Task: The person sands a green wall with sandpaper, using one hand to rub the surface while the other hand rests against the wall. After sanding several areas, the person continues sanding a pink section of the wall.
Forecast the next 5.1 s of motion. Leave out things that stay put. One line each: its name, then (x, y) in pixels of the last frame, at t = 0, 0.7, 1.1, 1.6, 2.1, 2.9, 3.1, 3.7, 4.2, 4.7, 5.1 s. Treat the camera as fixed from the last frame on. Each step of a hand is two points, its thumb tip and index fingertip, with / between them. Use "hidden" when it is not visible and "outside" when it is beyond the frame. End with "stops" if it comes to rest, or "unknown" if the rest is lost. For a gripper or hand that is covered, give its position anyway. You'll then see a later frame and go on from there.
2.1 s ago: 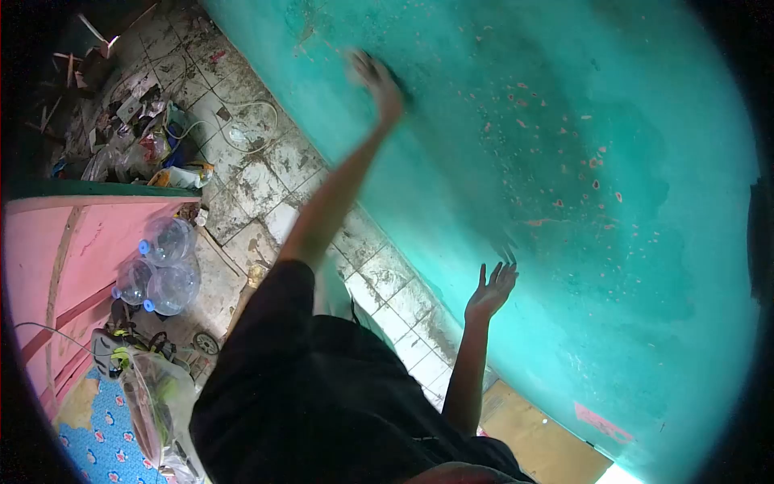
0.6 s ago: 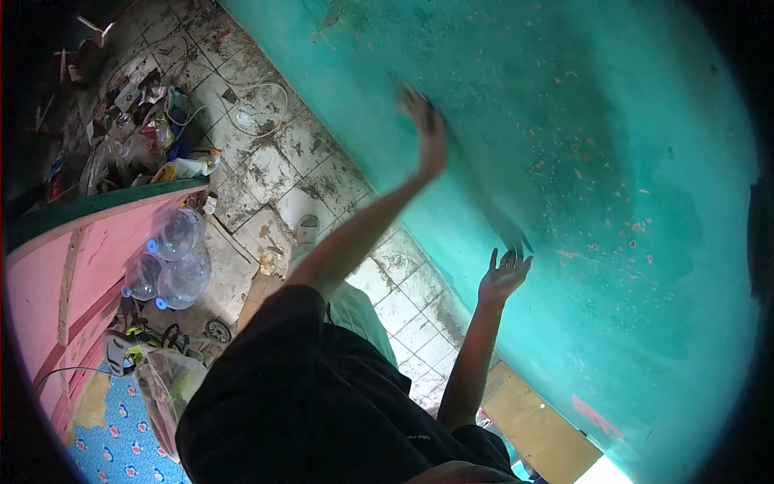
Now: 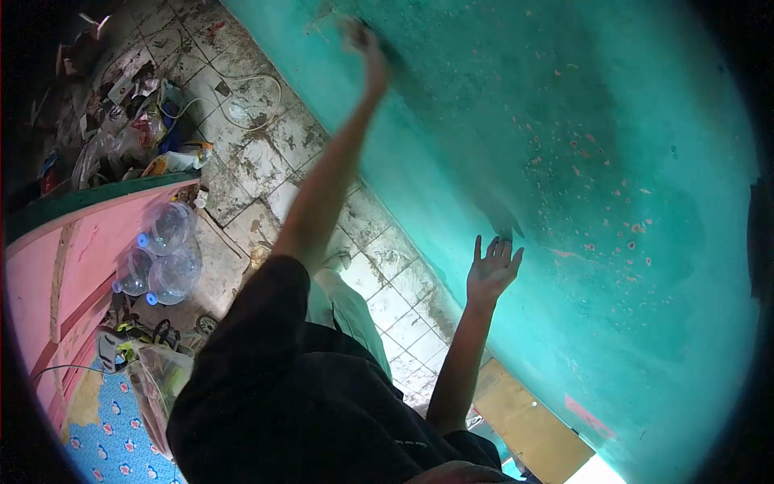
folded sheet of sandpaper: (352, 35) (397, 81) (359, 35) (360, 32) (360, 28) (458, 129) (493, 210) (460, 145) (449, 145) (458, 174) (449, 155)
left hand: (382, 40)/(358, 25) (427, 94)/(404, 68) (414, 70)/(389, 47) unknown
right hand: (525, 248)/(509, 230) (520, 252)/(507, 237) (524, 261)/(508, 242) (527, 266)/(511, 243) (525, 285)/(520, 264) (535, 307)/(541, 298) (534, 300)/(543, 293) (521, 283)/(531, 288) (527, 281)/(534, 284) (520, 275)/(537, 283) (488, 268)/(526, 260)

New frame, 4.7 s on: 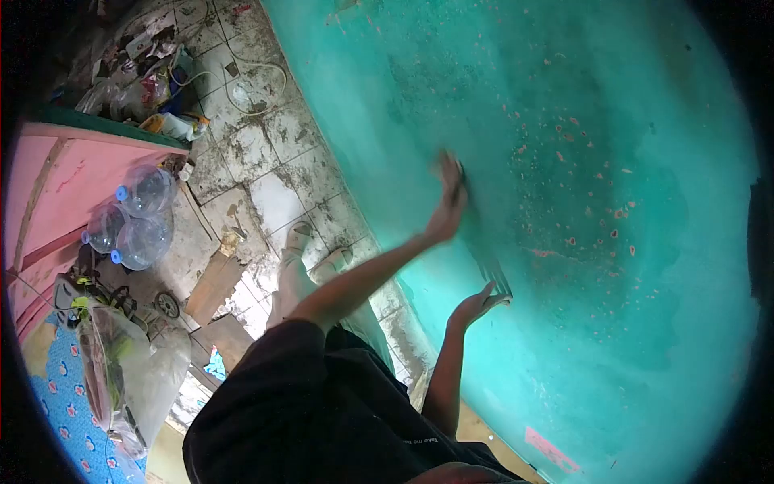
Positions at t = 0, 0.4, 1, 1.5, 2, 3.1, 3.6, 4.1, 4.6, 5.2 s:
folded sheet of sandpaper: (444, 168) (439, 149) (439, 163) (433, 111) (420, 86) (413, 197) (388, 185) (352, 183) (450, 134) (432, 103)
left hand: (464, 183)/(455, 151) (457, 161)/(445, 128) (454, 168)/(444, 138) (454, 128)/(442, 93) (444, 102)/(431, 73) (429, 58)/(402, 49) (387, 167)/(384, 163) (343, 141)/(363, 124) outside outside
right hand: (494, 283)/(511, 296) (464, 263)/(504, 260) (481, 261)/(518, 262) (478, 260)/(516, 264) (474, 263)/(512, 258) (416, 211)/(422, 212) (389, 201)/(403, 183) (347, 186)/(349, 177) (444, 105)/(455, 142) (421, 69)/(438, 101)

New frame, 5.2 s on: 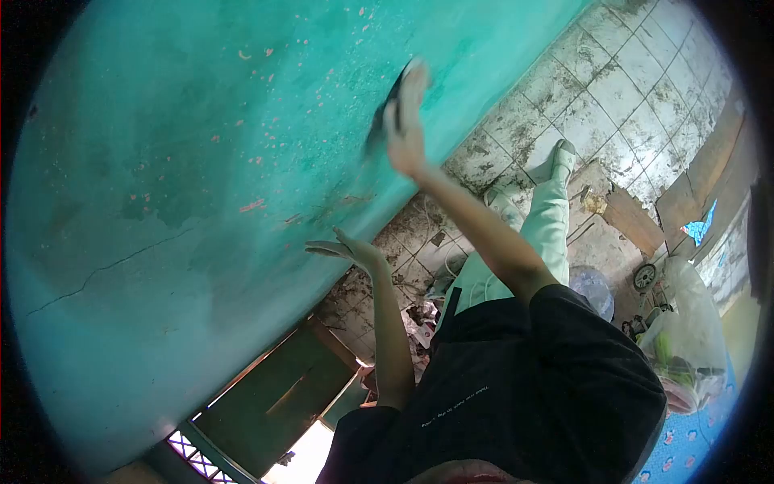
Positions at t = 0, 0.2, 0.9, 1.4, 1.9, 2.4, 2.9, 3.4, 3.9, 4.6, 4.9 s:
folded sheet of sandpaper: (406, 85) (382, 125) (415, 78) (366, 127) (383, 94) (354, 69) (376, 19) outside outside (267, 69) hidden
left hand: (335, 227)/(307, 245) (334, 221)/(311, 239) (329, 220)/(310, 232) (328, 221)/(312, 231) (319, 205)/(307, 219) (331, 207)/(318, 217) (315, 178)/(279, 200) (339, 149)/(297, 176) (352, 165)/(306, 179) unknown
right hand: (379, 117)/(399, 80) (366, 136)/(386, 97) (378, 105)/(410, 71) (353, 128)/(375, 82) (369, 100)/(389, 52) (343, 100)/(341, 34) (363, 49)/outside outside outside (282, 78)/(249, 18) unknown

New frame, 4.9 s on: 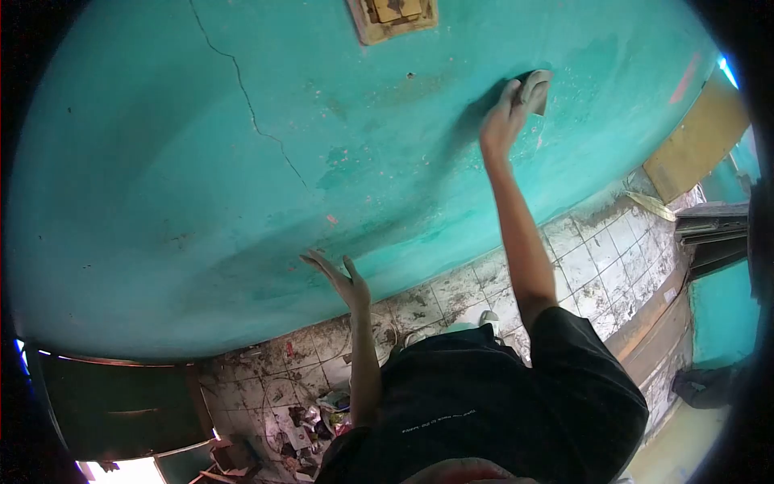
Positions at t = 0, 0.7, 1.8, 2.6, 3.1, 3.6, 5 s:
folded sheet of sandpaper: (532, 93) (372, 192) (359, 210) (257, 28) (233, 29) (253, 4) hidden
right hand: (480, 93)/(515, 71) (357, 207)/(354, 173) (347, 224)/(339, 187) (252, 109)/(237, 40) (231, 99)/(207, 29) (237, 61)/outside unknown

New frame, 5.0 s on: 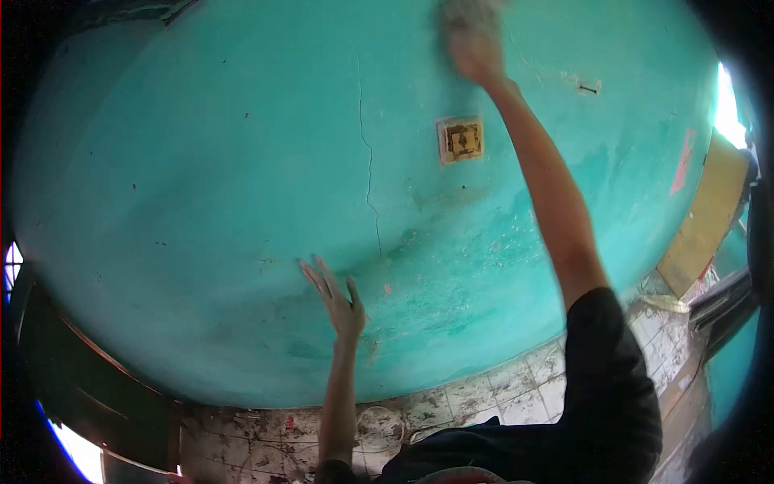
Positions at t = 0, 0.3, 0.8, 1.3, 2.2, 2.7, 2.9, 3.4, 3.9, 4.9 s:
folded sheet of sandpaper: (469, 15) (385, 93) (429, 35) (517, 36) (501, 10) outside outside outside outside outside
left hand: (352, 277)/(320, 257) (338, 206)/(305, 183) (322, 166)/(291, 138) (308, 182)/(293, 147) (304, 184)/(282, 153) (305, 184)/(282, 153) (308, 186)/(281, 153) stops
right hand: (433, 35)/(428, 3) (404, 98)/(380, 59) (412, 66)/(394, 31) (459, 47)/(466, 18) outside outside (388, 15)/outside outside outside outside

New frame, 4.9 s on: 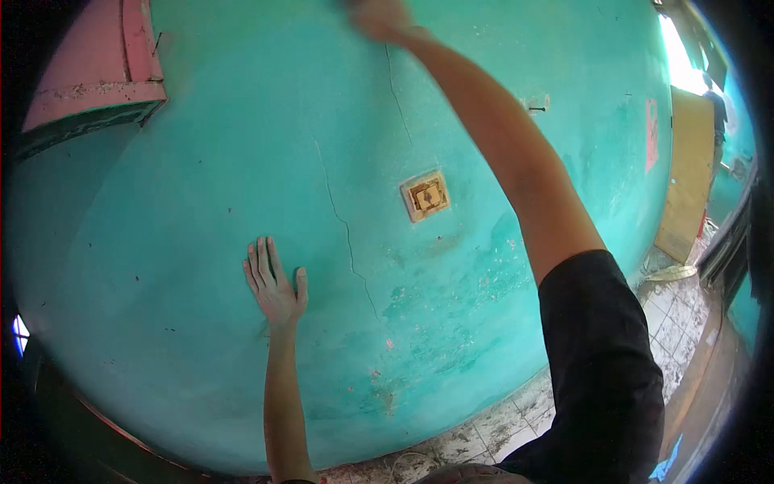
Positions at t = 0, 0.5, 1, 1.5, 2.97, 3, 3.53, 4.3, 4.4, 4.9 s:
folded sheet of sandpaper: outside outside (292, 12) (246, 73) outside outside (425, 3) (289, 84) (392, 5) (401, 48)
right hand: (348, 9)/outside (328, 6)/outside (318, 21)/(295, 5) (269, 77)/(247, 56) outside outside (373, 13)/outside (320, 82)/(284, 64) (395, 31)/(375, 8) (415, 72)/(388, 48)

